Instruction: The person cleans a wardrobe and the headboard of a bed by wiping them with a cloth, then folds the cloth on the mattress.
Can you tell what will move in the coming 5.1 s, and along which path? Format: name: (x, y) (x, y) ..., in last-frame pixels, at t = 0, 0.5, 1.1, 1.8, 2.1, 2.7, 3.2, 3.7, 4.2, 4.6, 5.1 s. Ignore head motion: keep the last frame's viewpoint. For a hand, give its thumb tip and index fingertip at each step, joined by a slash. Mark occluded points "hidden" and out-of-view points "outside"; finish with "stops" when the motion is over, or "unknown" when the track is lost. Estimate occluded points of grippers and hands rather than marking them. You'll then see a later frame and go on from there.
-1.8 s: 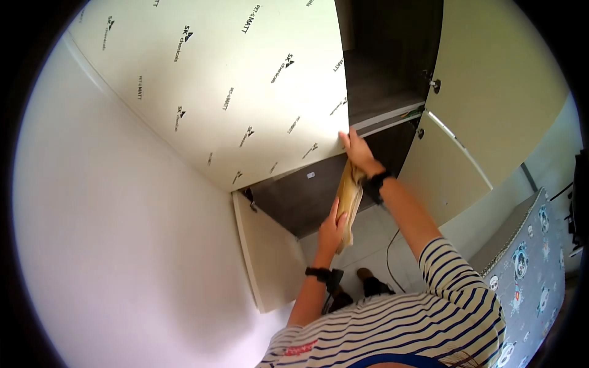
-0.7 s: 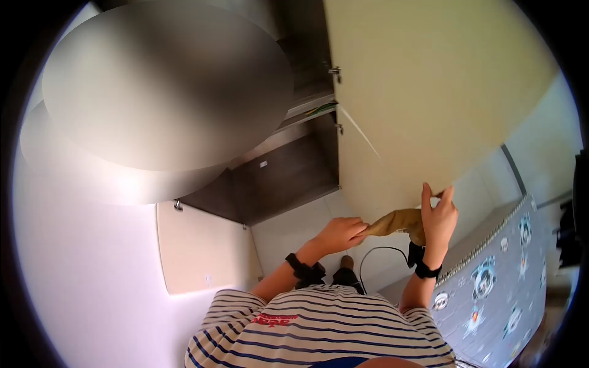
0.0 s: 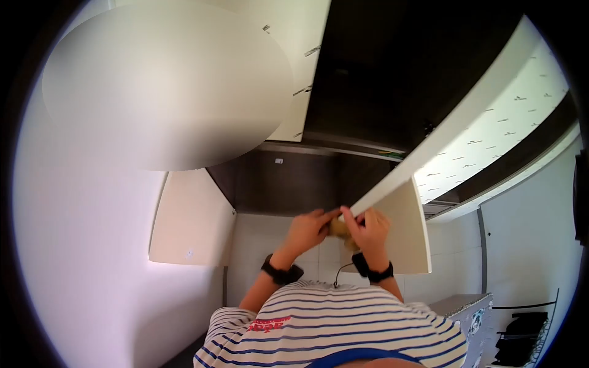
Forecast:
mustard yellow cloth: (341, 229) (313, 186) (305, 165) (295, 206) (344, 237) (431, 241) (426, 207) (418, 183) (439, 232) (429, 229) (426, 235)
tall wardrobe door with printed film: (465, 124) (426, 94) (411, 100) (402, 82) stops
left hand: (325, 226)/(335, 211) (299, 197)/(304, 169) (291, 184)/(300, 156) (275, 193)/(279, 184) (336, 214)/(345, 212) (430, 231)/(429, 231) (416, 203)/(424, 201) (407, 188)/(414, 180) (428, 209)/(436, 217) (415, 209)/(426, 211) (426, 198)/(422, 197)
right hand: (341, 210)/(360, 223) (313, 160)/(328, 172) (307, 134)/(315, 144) (308, 201)/(313, 209) (348, 262)/(350, 252) (424, 263)/(434, 254) (418, 221)/(429, 213) (416, 197)/(422, 191) (441, 257)/(451, 246) (425, 259)/(437, 250) (435, 270)/(435, 270)

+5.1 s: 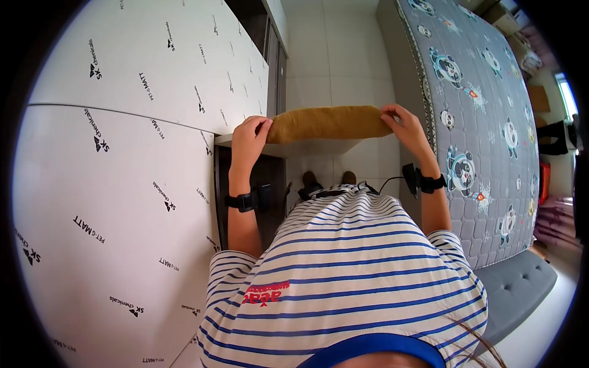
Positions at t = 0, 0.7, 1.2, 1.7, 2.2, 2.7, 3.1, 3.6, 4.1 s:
mustard yellow cloth: (329, 123) (310, 108) (304, 53) (317, 128) (318, 126) (263, 131) (260, 127) (350, 118) (335, 146)
left hand: (268, 119)/(265, 121) (226, 103)/(228, 97) (182, 88)/(186, 65) (267, 139)/(272, 133) (309, 120)/(300, 126) (250, 124)/(248, 129) (249, 123)/(248, 127) (359, 110)/(354, 120) (379, 138)/(373, 144)
right hand: (385, 114)/(382, 110) (394, 104)/(392, 89) (416, 46)/(422, 34) (382, 138)/(387, 129) (327, 134)/(340, 120) (276, 138)/(281, 123) (280, 133)/(270, 110) (377, 126)/(369, 112) (392, 145)/(386, 137)

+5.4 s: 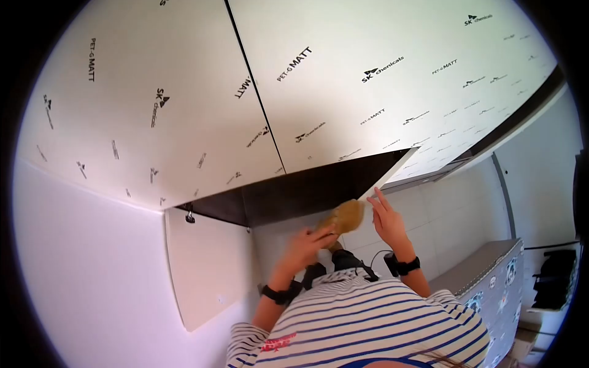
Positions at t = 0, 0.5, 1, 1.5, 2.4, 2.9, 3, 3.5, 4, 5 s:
mustard yellow cloth: (342, 220) (284, 250) (272, 261) (265, 289) (211, 319) (192, 301) (200, 288) (162, 279) (214, 302) (217, 302)
short cream wardrobe door: (391, 173) (351, 195) (347, 186) (334, 194) (252, 234) stops
short cream wardrobe door: (210, 265) (210, 265) (210, 265) (210, 265) (187, 284) (183, 279) (185, 277) (203, 293) (197, 262) (195, 296)
left hand: (317, 248)/(333, 239) (281, 265)/(284, 253) (275, 276)/(274, 264) (266, 296)/(256, 286) (192, 336)/(185, 333) (184, 328)/(185, 330) (186, 327)/(192, 331) (204, 319)/(210, 322) (232, 313)/(235, 308) (222, 319)/(229, 322)
right hand: (366, 219)/(367, 200) (354, 192)/(357, 185) (348, 182)/(349, 178) (317, 207)/(312, 204) (205, 315)/(205, 308) (191, 297)/(190, 291) (194, 284)/(195, 278) (166, 274)/(164, 267) (200, 304)/(200, 301) (245, 304)/(221, 309)

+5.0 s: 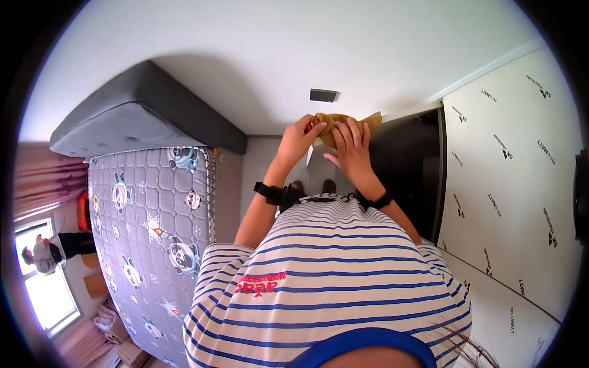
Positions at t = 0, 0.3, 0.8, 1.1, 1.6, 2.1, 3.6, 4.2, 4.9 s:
mustard yellow cloth: (342, 127) (340, 120) (334, 108) (343, 117) (345, 130) (386, 129) (398, 112) (356, 117) (409, 187)
short cream wardrobe door: (382, 121) (382, 121) (382, 121) (382, 121) (391, 122) (411, 119) (401, 103) (406, 79) (465, 163)
left hand: (322, 125)/(312, 129) (311, 116)/(305, 119) (316, 111)/(309, 100) (310, 130)/(310, 129) (323, 175)/(337, 170) (343, 153)/(332, 141) (368, 131)/(378, 110) (307, 142)/(314, 129) (383, 193)/(383, 192)
right hand: (328, 155)/(335, 129) (350, 134)/(344, 121) (337, 113)/(335, 100) (371, 106)/(358, 92) (404, 133)/(396, 129) (352, 124)/(353, 124) (413, 99)/(411, 105) (337, 116)/(337, 121) (391, 202)/(396, 208)

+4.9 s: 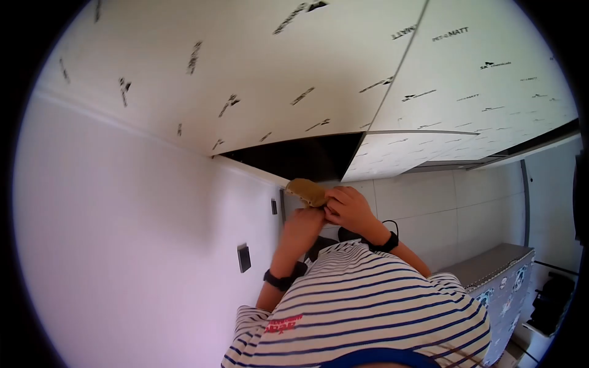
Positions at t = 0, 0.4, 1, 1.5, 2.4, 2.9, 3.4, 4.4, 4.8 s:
mustard yellow cloth: (308, 192) (335, 184) (384, 203) (372, 255) (439, 296) (416, 339) (427, 337) outside outside
short cream wardrobe door: (262, 175) (285, 159) (309, 145) (332, 155) (409, 208) hidden hidden hidden hidden
left hand: (321, 220)/(320, 218) (312, 182)/(321, 171) (322, 170)/(334, 161) (329, 161)/(339, 155) (430, 289)/(438, 288) (428, 321)/(430, 325) (437, 323)/(442, 325) outside outside
right hand: (328, 211)/(332, 206) (350, 195)/(356, 193) (397, 213)/(397, 223) (383, 261)/(379, 270) (433, 305)/(447, 310) (405, 340)/(406, 346) (416, 343)/(415, 348) outside outside

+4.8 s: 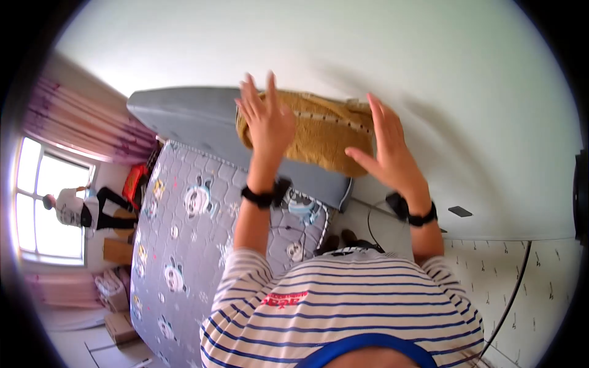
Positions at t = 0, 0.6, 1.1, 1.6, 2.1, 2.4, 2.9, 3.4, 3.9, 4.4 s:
mustard yellow cloth: (318, 131) (261, 116) (228, 112) (334, 139) (300, 122) (277, 111) (285, 121) (311, 223) (304, 226) (330, 229)
left hand: (282, 105)/(272, 73) (250, 113)/(253, 97) (216, 112)/(217, 100) (364, 167)/(371, 155) (284, 114)/(287, 106) (247, 94)/(251, 92) (288, 125)/(286, 111) (298, 215)/(299, 210) (311, 232)/(300, 228) (319, 230)/(315, 213)
right hand: (353, 146)/(369, 99) (268, 150)/(273, 114) (249, 137)/(237, 119) (379, 185)/(374, 169) (350, 161)/(346, 141) (312, 151)/(311, 128) (318, 154)/(322, 144) (316, 203)/(306, 195) (293, 232)/(281, 224) (331, 237)/(320, 227)

